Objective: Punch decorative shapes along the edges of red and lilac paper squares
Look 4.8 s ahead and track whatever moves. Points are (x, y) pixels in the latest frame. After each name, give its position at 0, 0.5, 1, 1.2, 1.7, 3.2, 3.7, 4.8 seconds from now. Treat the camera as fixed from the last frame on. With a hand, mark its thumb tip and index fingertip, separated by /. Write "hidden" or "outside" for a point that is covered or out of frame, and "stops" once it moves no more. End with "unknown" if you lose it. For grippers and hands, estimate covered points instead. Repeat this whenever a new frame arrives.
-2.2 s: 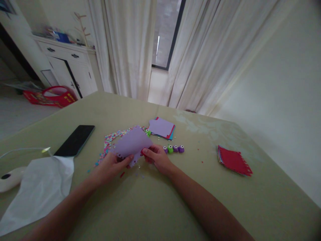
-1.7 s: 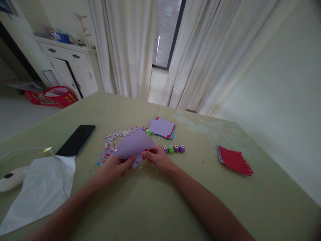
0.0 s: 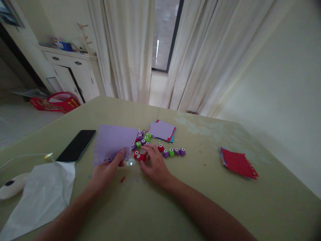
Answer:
lilac paper square: (115, 144) (120, 140) (127, 144) (122, 143) (125, 144) (130, 146) (132, 146) (127, 143)
small red craft punch: (143, 157) (145, 154) (140, 160) (141, 156) (149, 148) (146, 152) stops
left hand: (124, 150)/(120, 166) (129, 151)/(126, 157) (134, 155)/(134, 155) (131, 153)/(128, 162) (134, 153)/(130, 156) (135, 156)/(132, 162) (136, 157)/(134, 158) (133, 153)/(130, 157)
right hand: (143, 161)/(139, 150) (145, 155)/(144, 146) (136, 166)/(136, 160) (139, 158)/(141, 153) (152, 146)/(153, 145) (145, 153)/(146, 148) (146, 151)/(146, 154) (141, 155)/(141, 155)

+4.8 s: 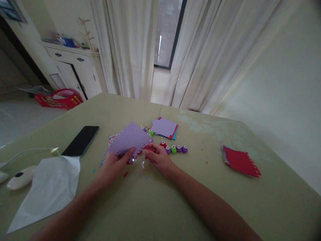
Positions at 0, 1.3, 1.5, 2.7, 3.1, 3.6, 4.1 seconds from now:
lilac paper square: (130, 139) (132, 138) (132, 138) hidden (137, 144) (137, 144) (136, 141)
small red craft punch: (147, 149) (150, 151) (149, 149) (154, 149) stops
right hand: (144, 151)/(144, 152) (146, 152)/(148, 148) (146, 152)/(148, 147) (154, 143)/(152, 150) (153, 145)/(152, 150) (151, 145)/(151, 151) (154, 144)/(151, 150)

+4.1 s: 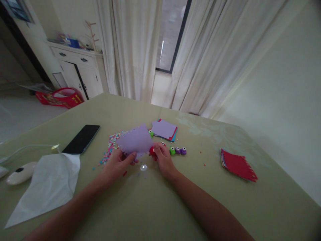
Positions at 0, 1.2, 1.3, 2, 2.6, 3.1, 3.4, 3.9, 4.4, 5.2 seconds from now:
right hand: (154, 144)/(150, 150) (149, 150)/(149, 154) (148, 151)/(149, 154) (148, 150)/(148, 153) (150, 149)/(149, 150) (147, 151)/(150, 153) (148, 150)/(148, 152) (146, 155)/(146, 153) (144, 154)/(147, 148) (147, 152)/(150, 153)

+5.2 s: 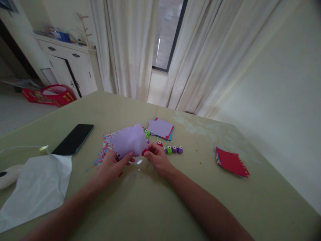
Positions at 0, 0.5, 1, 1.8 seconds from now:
lilac paper square: (129, 141) (130, 141) (131, 140) (123, 136)
small red craft punch: (144, 153) (144, 153) (145, 154) (156, 147)
right hand: (144, 152)/(147, 153) (143, 152)/(145, 153) (141, 156)/(141, 154) (134, 159)/(136, 162)

